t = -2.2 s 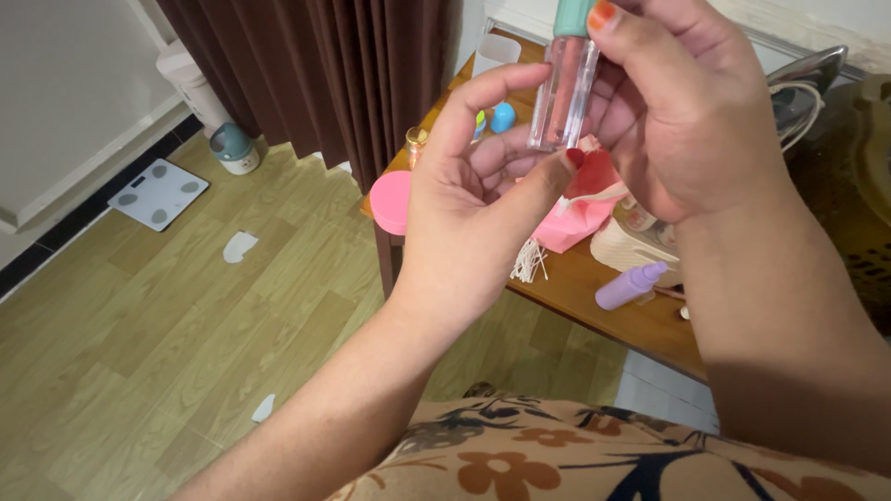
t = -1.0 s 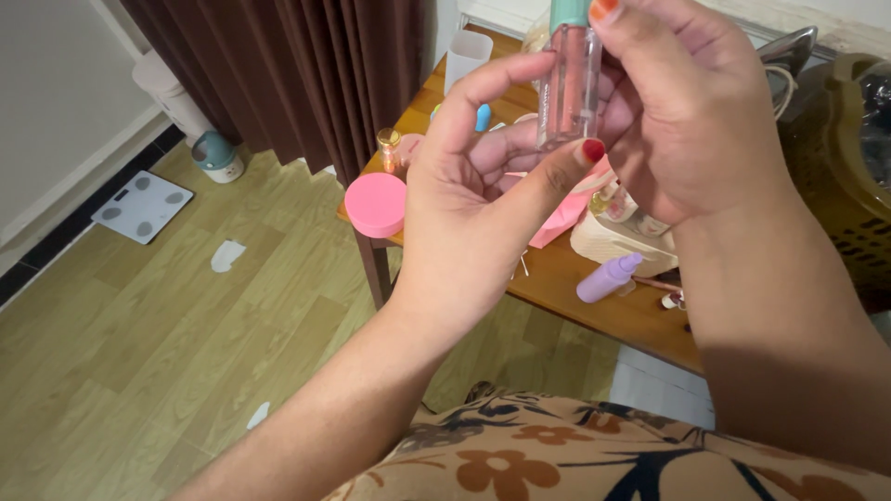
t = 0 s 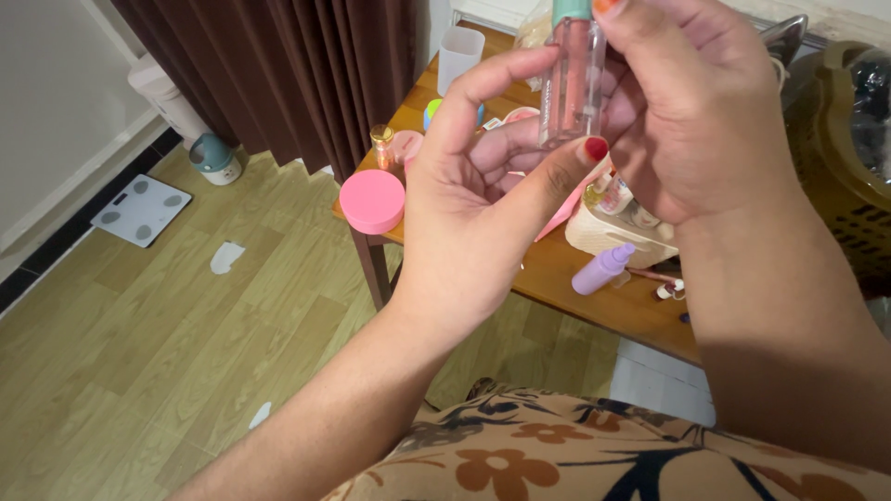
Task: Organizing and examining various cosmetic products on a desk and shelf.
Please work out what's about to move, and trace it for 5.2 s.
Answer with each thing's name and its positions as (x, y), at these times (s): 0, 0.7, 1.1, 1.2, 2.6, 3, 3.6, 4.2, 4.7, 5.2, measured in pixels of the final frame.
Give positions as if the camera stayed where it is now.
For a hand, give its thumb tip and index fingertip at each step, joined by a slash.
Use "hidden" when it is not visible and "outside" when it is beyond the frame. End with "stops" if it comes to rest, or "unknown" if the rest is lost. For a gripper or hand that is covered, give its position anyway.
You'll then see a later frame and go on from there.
clear lip gloss with mint cap: (572, 63) (573, 77) (603, 105) (622, 110) (154, 370) (2, 354) (10, 203) (31, 116) (81, 129) (115, 90)
left hand: (587, 160)/(546, 73) (586, 179)/(545, 87) (618, 211)/(571, 116) (643, 217)/(592, 121) (119, 476)/(88, 419) outside outside outside outside outside
right hand: (617, 1)/(600, 29) (624, 11)/(605, 44) (660, 39)/(638, 77) (682, 43)/(658, 82) (169, 317)/(159, 316) (1, 327)/(13, 316) (9, 186)/(19, 183) (41, 107)/(48, 119) (86, 124)/(86, 137) (123, 76)/(128, 91)

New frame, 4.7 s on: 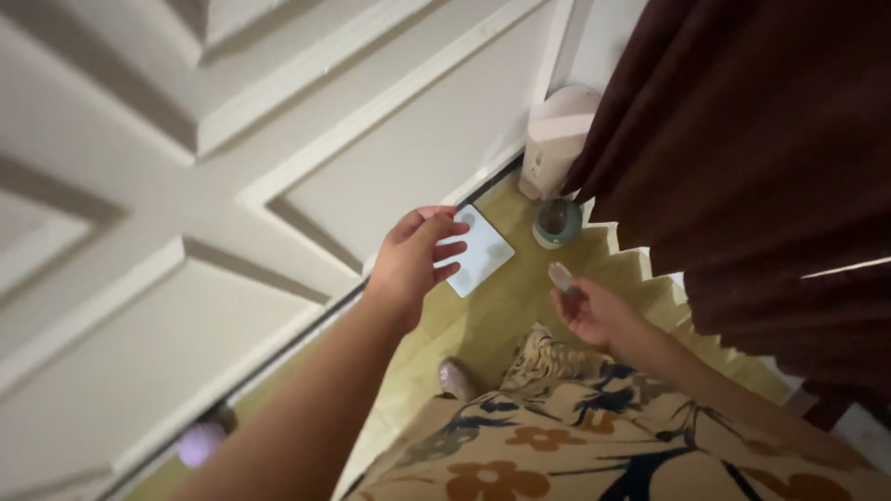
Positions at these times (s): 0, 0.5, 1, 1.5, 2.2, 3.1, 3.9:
clear lip gloss with mint cap: (564, 280) (591, 214) hidden hidden hidden hidden hidden
left hand: (446, 221)/(453, 214) (466, 167)/(475, 163) (522, 213)/(532, 206) (636, 274)/(646, 269) outside outside outside
right hand: (577, 281)/(564, 289) (613, 205)/(605, 220) (631, 300)/(621, 304) (689, 330)/(677, 325) outside outside outside

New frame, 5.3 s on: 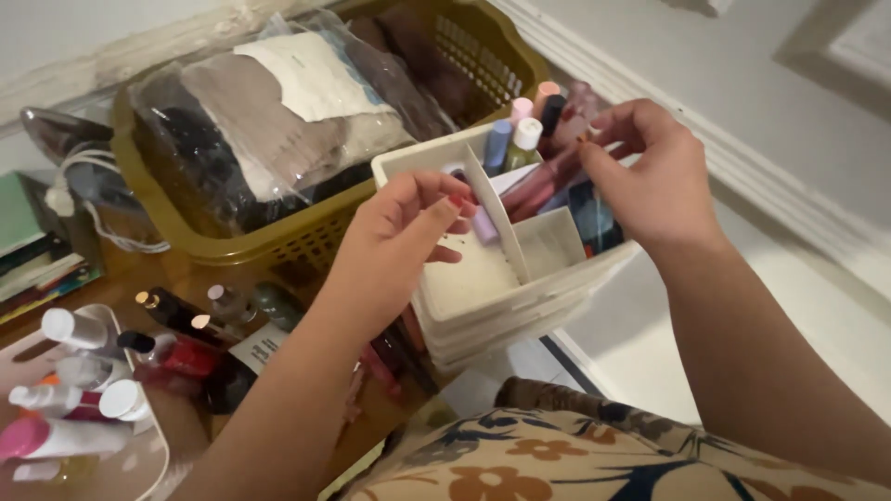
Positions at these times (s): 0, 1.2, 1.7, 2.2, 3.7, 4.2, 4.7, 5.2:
mauve lip gloss tube: (548, 177) (592, 129) (687, 29) (852, 13) outside outside outside (890, 249)
left hand: (448, 204)/(464, 197) (587, 146)/(595, 132) (710, 35)/(743, 40) outside outside outside outside outside
right hand: (589, 148)/(600, 130) (684, 70)/(693, 4) (887, 9)/outside outside outside outside outside outside

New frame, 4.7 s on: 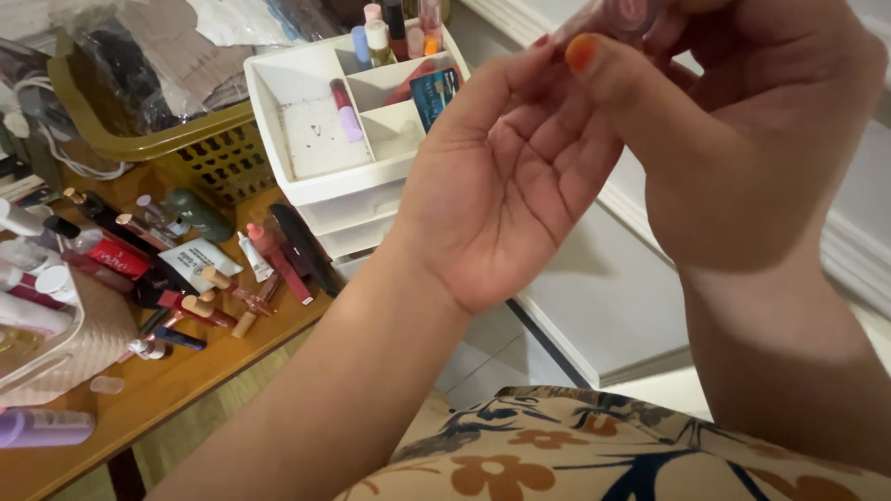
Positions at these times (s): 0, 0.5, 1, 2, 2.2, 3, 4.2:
mauve lip gloss tube: (606, 21) (558, 81) (436, 145) outside hidden hidden hidden
left hand: (517, 52)/(577, 56) (504, 119)/(553, 143) (432, 182)/(416, 138) outside unknown
right hand: (594, 45)/(641, 51) (564, 103)/(574, 60) (450, 182)/(441, 135) unknown

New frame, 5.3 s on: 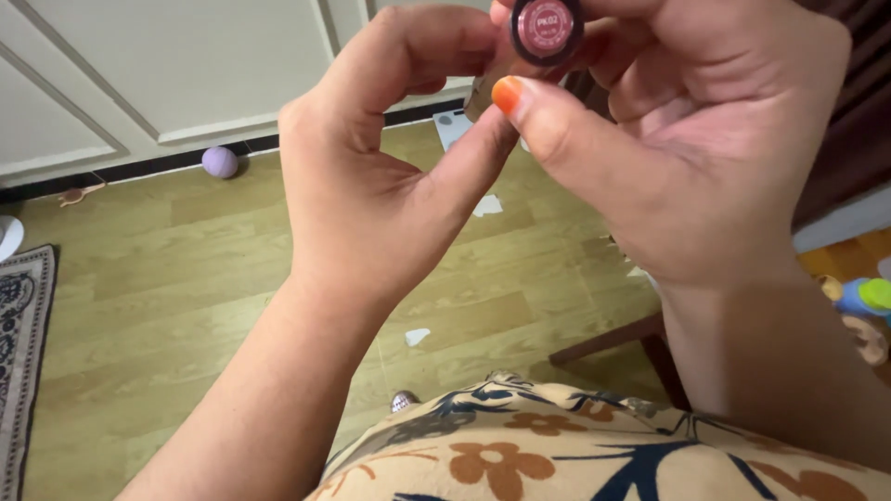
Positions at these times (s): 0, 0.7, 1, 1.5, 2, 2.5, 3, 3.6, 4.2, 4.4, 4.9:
mauve lip gloss tube: (532, 45) outside outside outside outside outside outside (326, 7) (368, 44) (362, 48) (364, 39)
left hand: (509, 109)/(483, 59) (364, 57)/outside (337, 31)/outside (315, 19)/outside (303, 26)/outside (314, 25)/outside (323, 29)/outside outside (278, 24)/(316, 17) (278, 55)/(317, 18) (277, 47)/(328, 46)
right hand: (527, 101)/(544, 0) (383, 14)/outside (351, 5)/outside (354, 36)/outside (409, 127)/(423, 104) (433, 141)/(448, 118) (338, 9)/outside (370, 41)/outside outside/(426, 55) outside/(445, 70) (458, 6)/(439, 3)

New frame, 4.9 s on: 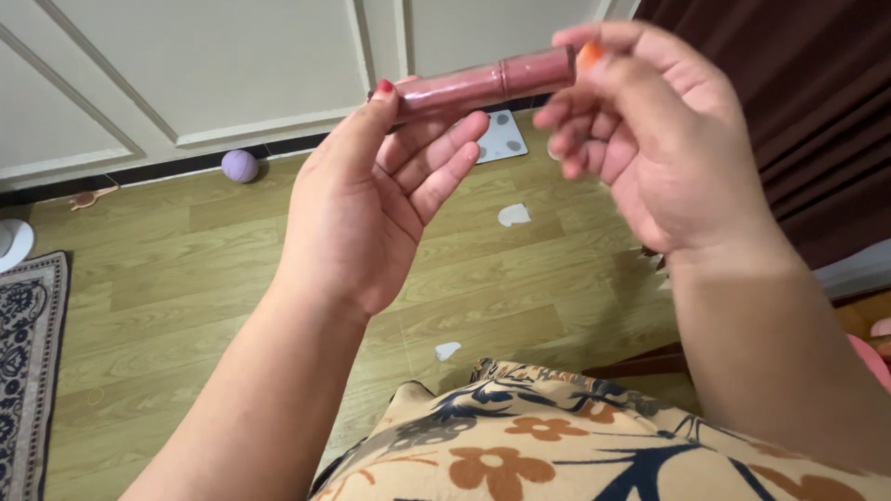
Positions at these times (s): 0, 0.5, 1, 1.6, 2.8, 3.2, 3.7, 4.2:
mauve lip gloss tube: (476, 86) (508, 108) (550, 85) (550, 101) (500, 92) (425, 56) (410, 58) (407, 47)
left hand: (376, 96)/(426, 90) (436, 136)/(495, 168) (438, 118)/(489, 186) (429, 108)/(473, 213) (515, 144)/(529, 110) (504, 74)/(500, 65) (496, 84)/(486, 59) (489, 68)/(473, 54)
right hand: (603, 57)/(566, 47) (535, 88)/(552, 52) (652, 15)/(627, 43) (651, 19)/(629, 61) outside/(564, 43) (576, 80)/(586, 51) (564, 84)/(567, 56) (556, 74)/(556, 34)

